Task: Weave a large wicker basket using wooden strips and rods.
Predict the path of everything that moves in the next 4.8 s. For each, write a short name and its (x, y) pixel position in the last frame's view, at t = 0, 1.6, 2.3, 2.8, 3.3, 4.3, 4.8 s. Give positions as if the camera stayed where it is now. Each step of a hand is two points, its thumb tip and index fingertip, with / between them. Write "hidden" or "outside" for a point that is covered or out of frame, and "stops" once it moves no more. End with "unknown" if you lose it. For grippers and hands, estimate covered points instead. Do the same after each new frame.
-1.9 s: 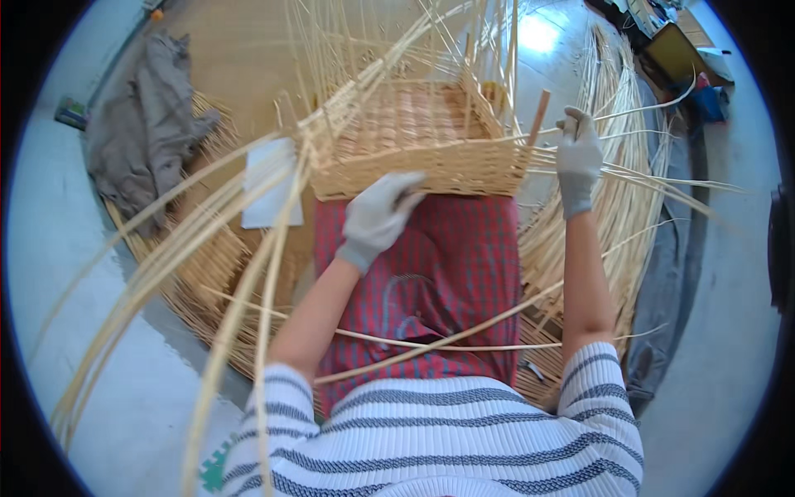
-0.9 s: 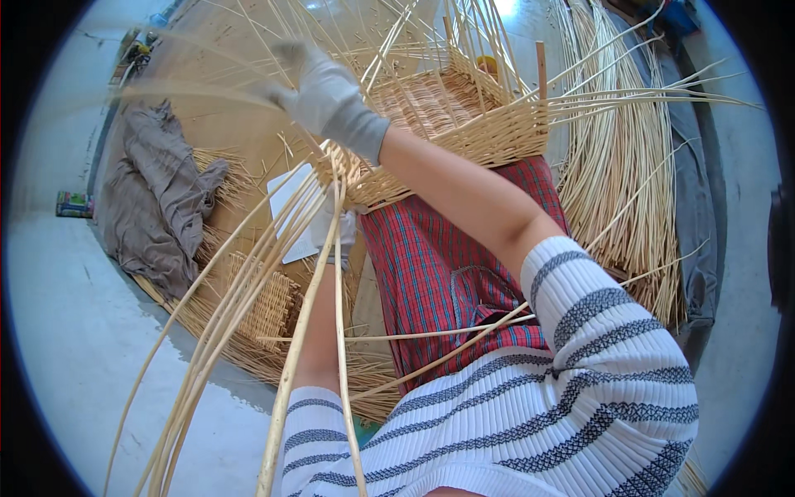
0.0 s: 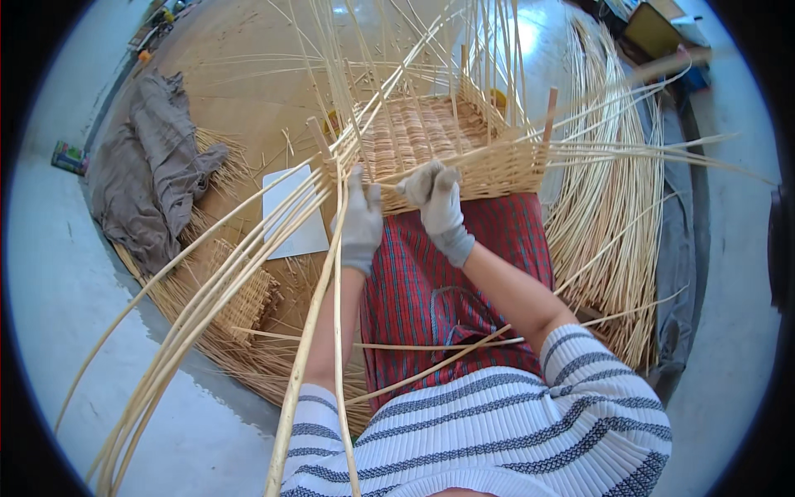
unfinished wicker basket: (435, 152) (434, 147) (432, 151) (428, 156) (430, 154) (437, 157) (422, 165)
thin wicker strip: (497, 145) (558, 147) (569, 150) (577, 153) (584, 139) (594, 115) (575, 132)
left hand: (368, 183)/(359, 172) (380, 145)/(368, 148) (438, 148)/(432, 167) (438, 148)/(426, 151) (487, 139)/(485, 157) (519, 132)/(502, 105) (511, 165)/(506, 142)
right hand: (458, 173)/(421, 185) (521, 141)/(521, 146) (503, 106)/(520, 74) (552, 141)/(545, 144) (508, 68)/(505, 43) (567, 134)/(559, 135) (550, 128)/(547, 127)

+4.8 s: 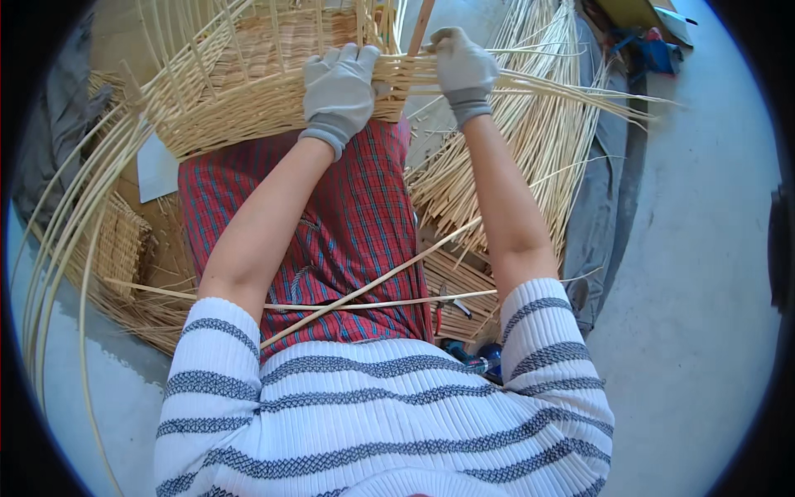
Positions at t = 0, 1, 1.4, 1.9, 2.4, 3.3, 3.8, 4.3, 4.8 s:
unfinished wicker basket: (280, 84) (284, 70) (293, 66) (266, 77) (266, 77) (251, 71) (268, 69) stops
thin wicker strip: hidden (133, 300) (123, 262) (146, 344) (308, 70) (230, 69) (318, 79) (355, 45) (374, 60)
left hand: (378, 84)/(374, 56) (174, 157)/(163, 153) (179, 134)/(165, 126) (163, 164)/(140, 133) (108, 171)/(123, 150) (205, 116)/(195, 108) (206, 110)/(196, 101) (244, 85)/(246, 87) (237, 76)/(242, 95)
right hand: (442, 44)/(439, 42) (146, 256)/(133, 247) (145, 194)/(155, 180) (158, 341)/(155, 307) (286, 61)/(268, 86) (205, 59)/(203, 49) (226, 11)/outside (317, 34)/(327, 22) outside

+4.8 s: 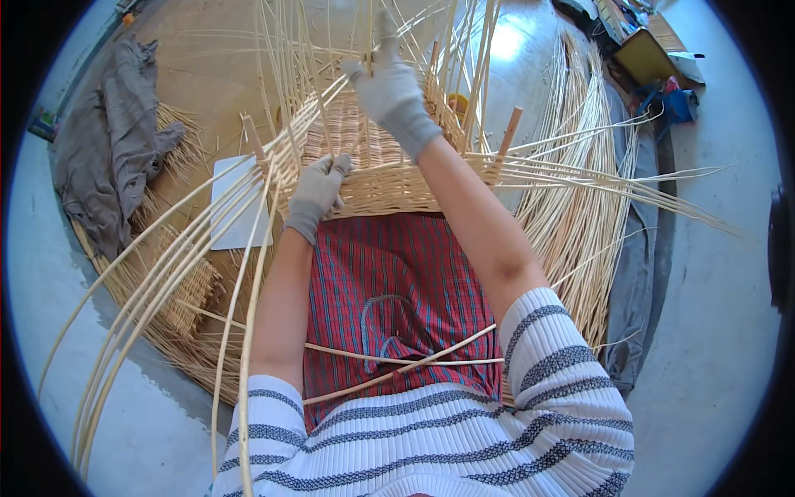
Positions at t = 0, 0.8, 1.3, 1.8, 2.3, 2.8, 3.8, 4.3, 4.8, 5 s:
thin wicker strip: (466, 159) (523, 169) (545, 155) (518, 158) (568, 130) (429, 179) hidden hidden hidden hidden
thin wicker strip: hidden hidden hidden hidden hidden hidden hidden (302, 355) (468, 121) (488, 118)
left hand: (348, 157)/(348, 174) (394, 146)/(386, 138) (415, 151)/(406, 156) (462, 143)/(452, 142) (472, 160)/(459, 140) (469, 175)/(475, 144) (295, 197)/(273, 189) (288, 236)/(274, 210) (307, 229)/(291, 211) (326, 165)/(322, 158)
right hand: (380, 91)/(381, 41) (513, 162)/(515, 160) (525, 137)/(527, 121) (522, 77)/(522, 55) (563, 128)/(563, 124) (494, 165)/(497, 131) (373, 226)/(367, 213) (293, 352)/(263, 356) (425, 128)/(434, 122) (431, 132)/(437, 127)

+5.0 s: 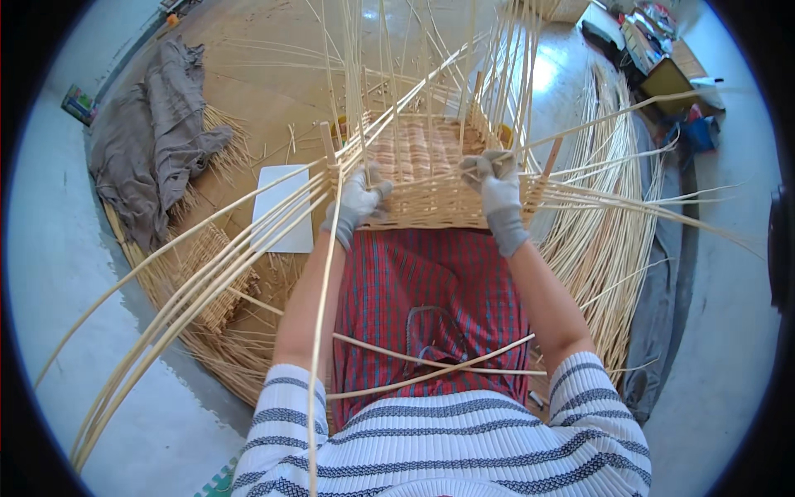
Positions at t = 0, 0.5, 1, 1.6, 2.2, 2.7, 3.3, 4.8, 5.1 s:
thin wicker strip: (528, 145) (488, 176) (562, 167) (559, 179) (575, 166) (603, 205) hidden hidden hidden
thin wicker strip: hidden hidden hidden hidden hidden hidden (258, 314) (456, 174) (429, 178)
left hand: (381, 178)/(376, 172) (389, 175)/(386, 183) (397, 160)/(382, 158) (448, 169)/(438, 180) (495, 168)/(485, 176) (493, 170)/(485, 178) (310, 230)/(312, 228) (372, 194)/(353, 178) (373, 188)/(350, 172)
right hand: (478, 155)/(483, 151) (484, 142)/(482, 132) (514, 165)/(517, 163) (542, 172)/(541, 165) (550, 147)/(562, 134) (570, 192)/(566, 184) (389, 250)/(382, 222) (465, 177)/(462, 173) (405, 131)/(400, 121)

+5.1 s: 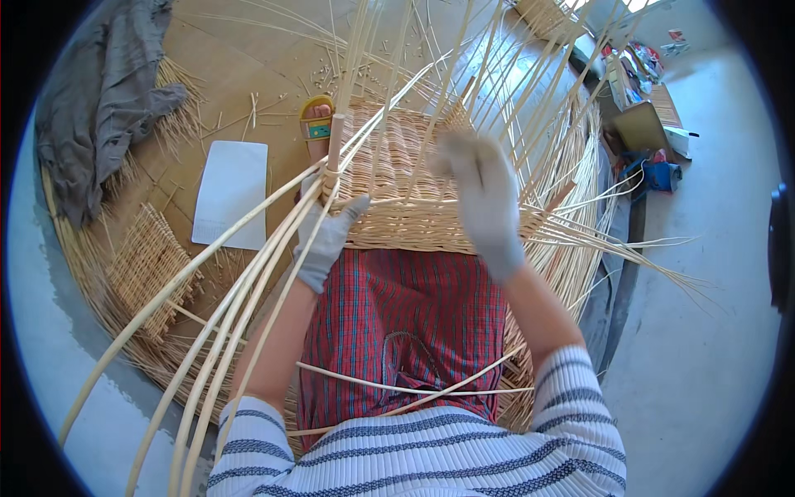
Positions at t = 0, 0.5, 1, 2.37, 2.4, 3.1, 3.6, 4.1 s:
thin wicker strip: (435, 203) (491, 192) (543, 183) (540, 219) (539, 218) (599, 229) (597, 242) (574, 199)
left hand: (368, 204)/(338, 176) (356, 190)/(326, 170) (404, 191)/(394, 171) (468, 186)/(456, 195) (466, 184)/(454, 195) (476, 188)/(449, 193) (517, 190)/(504, 185) (511, 208)/(503, 200)
right hand: (443, 156)/(438, 141) (415, 15)/(411, 14) (511, 188)/(509, 178) (527, 142)/(545, 119) (525, 129)/(544, 100) (560, 220)/(551, 213) (569, 225)/(567, 224) (536, 205)/(549, 206)

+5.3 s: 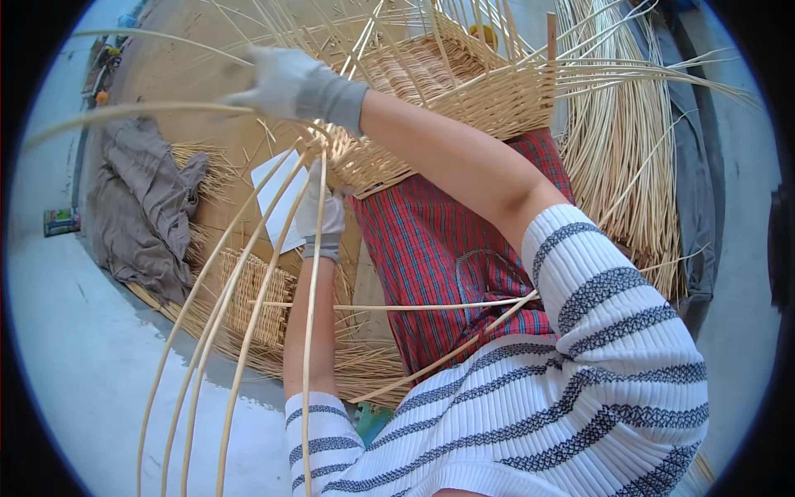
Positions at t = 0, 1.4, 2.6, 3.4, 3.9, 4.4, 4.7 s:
unfinished wicker basket: (435, 109) (419, 105) (420, 105) (424, 108) (426, 108) (422, 107) (426, 112)
thin wicker strip: (199, 107) (458, 72) (566, 64) (575, 32) (596, 35) (604, 69) (595, 75)
left hand: (334, 189)/(317, 157) (379, 127)/(371, 139) (439, 100)/(435, 103) (442, 84)/(417, 107) (432, 84)/(415, 109) (423, 96)/(416, 100) (415, 86)/(400, 87)
right hand: (225, 92)/(246, 84) (425, 82)/(434, 65) (521, 64)/(527, 64) (519, 34)/(514, 34) (523, 37)/(516, 39) (500, 50)/(483, 85) (523, 53)/(517, 68)

